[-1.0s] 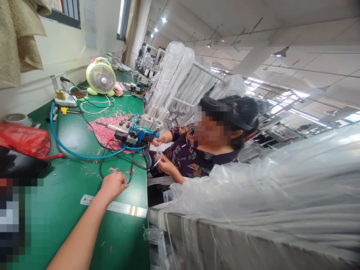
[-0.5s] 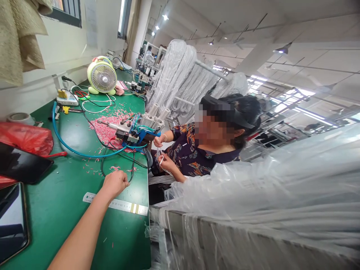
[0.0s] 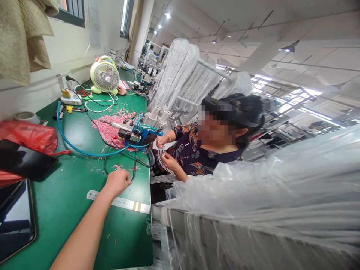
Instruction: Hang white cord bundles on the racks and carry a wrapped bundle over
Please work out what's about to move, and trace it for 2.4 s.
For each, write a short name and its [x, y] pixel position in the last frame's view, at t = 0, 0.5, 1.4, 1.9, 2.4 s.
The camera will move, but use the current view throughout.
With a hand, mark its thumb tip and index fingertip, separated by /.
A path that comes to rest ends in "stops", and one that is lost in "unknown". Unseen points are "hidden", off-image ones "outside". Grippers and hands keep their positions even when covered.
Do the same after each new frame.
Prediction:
right hand: [166, 152]/[158, 158] [169, 152]/[167, 152] stops

